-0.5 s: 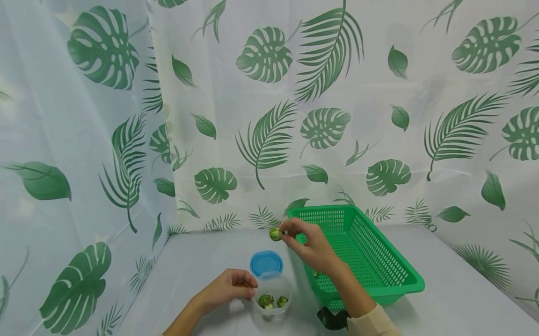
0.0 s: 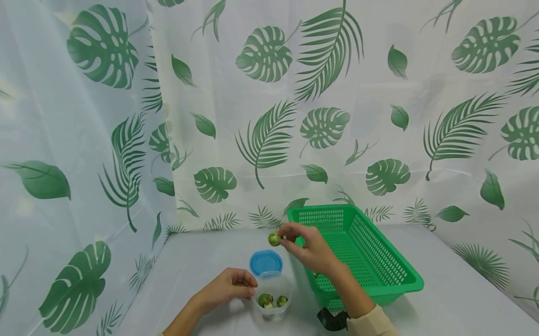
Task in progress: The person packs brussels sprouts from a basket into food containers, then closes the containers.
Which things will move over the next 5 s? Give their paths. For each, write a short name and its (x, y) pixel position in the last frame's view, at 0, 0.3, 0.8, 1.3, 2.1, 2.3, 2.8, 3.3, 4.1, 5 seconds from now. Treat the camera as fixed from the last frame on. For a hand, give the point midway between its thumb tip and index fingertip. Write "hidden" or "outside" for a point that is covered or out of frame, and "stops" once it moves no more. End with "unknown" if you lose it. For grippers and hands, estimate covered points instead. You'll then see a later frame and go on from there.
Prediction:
round green brussels sprout: (275, 240) (273, 248) (271, 257) (271, 268) (270, 278) (270, 280) (271, 284) (273, 286) (277, 292) (277, 291)
right hand: (287, 239) (286, 247) (283, 256) (282, 266) (279, 277) (279, 278) (280, 282) (282, 285) (285, 288) (281, 280)

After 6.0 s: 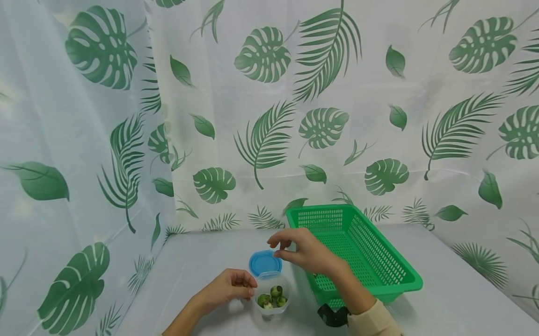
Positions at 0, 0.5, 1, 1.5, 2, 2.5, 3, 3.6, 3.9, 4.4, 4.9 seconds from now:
right hand: (280, 250) (283, 243) (286, 232) (293, 223) (304, 216) (313, 213) (318, 214) (320, 219) (319, 222) (319, 235) (319, 244)

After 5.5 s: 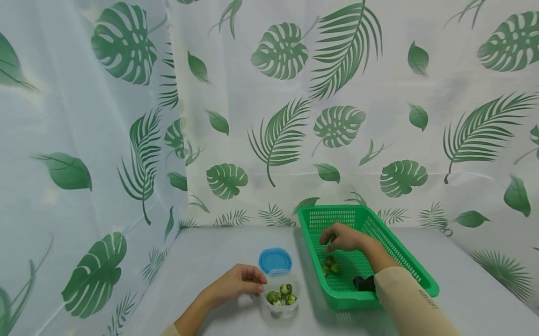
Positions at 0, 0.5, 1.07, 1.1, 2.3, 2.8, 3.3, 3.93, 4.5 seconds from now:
small leafy brussels sprout: (330, 259) (330, 259) (330, 259) (330, 259) (330, 261) (330, 261) (328, 255) (324, 244) (322, 232)
right hand: (330, 247) (332, 250) (335, 254) (335, 255) (339, 260) (339, 260) (336, 253) (331, 241) (331, 230)

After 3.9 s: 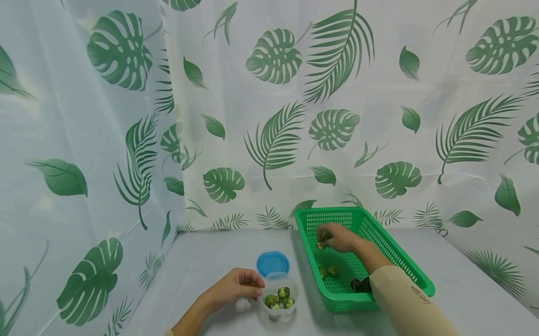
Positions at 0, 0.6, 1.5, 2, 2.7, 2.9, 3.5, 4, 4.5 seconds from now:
small leafy brussels sprout: (321, 245) (319, 234) (311, 218) (301, 211) (289, 209) (284, 211) (278, 215) (274, 228) (275, 236)
right hand: (327, 243) (327, 232) (322, 216) (311, 211) (299, 209) (296, 210) (290, 215) (286, 227) (286, 235)

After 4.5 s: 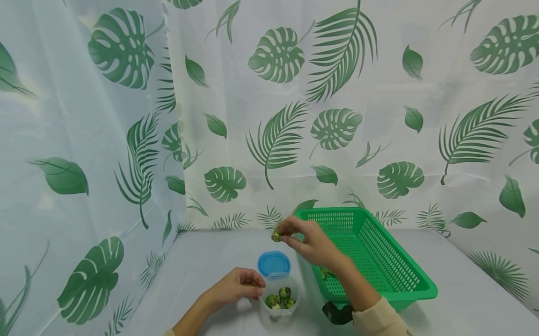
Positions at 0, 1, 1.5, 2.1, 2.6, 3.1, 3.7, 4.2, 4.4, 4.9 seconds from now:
small leafy brussels sprout: (276, 236) (278, 257) (277, 268) (275, 275) (275, 281) (274, 285) stops
right hand: (287, 235) (289, 257) (288, 267) (286, 273) (285, 279) (284, 284) (284, 285) (284, 286) (284, 285) (283, 280)

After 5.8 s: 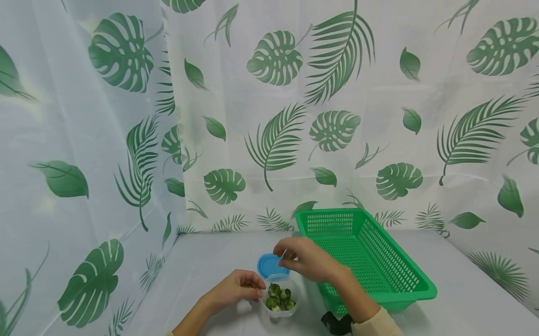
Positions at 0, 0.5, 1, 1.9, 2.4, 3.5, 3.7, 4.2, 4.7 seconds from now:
right hand: (284, 261) (289, 251) (295, 239) (310, 225) (317, 219) (326, 226) (326, 229) (325, 238) (327, 253)

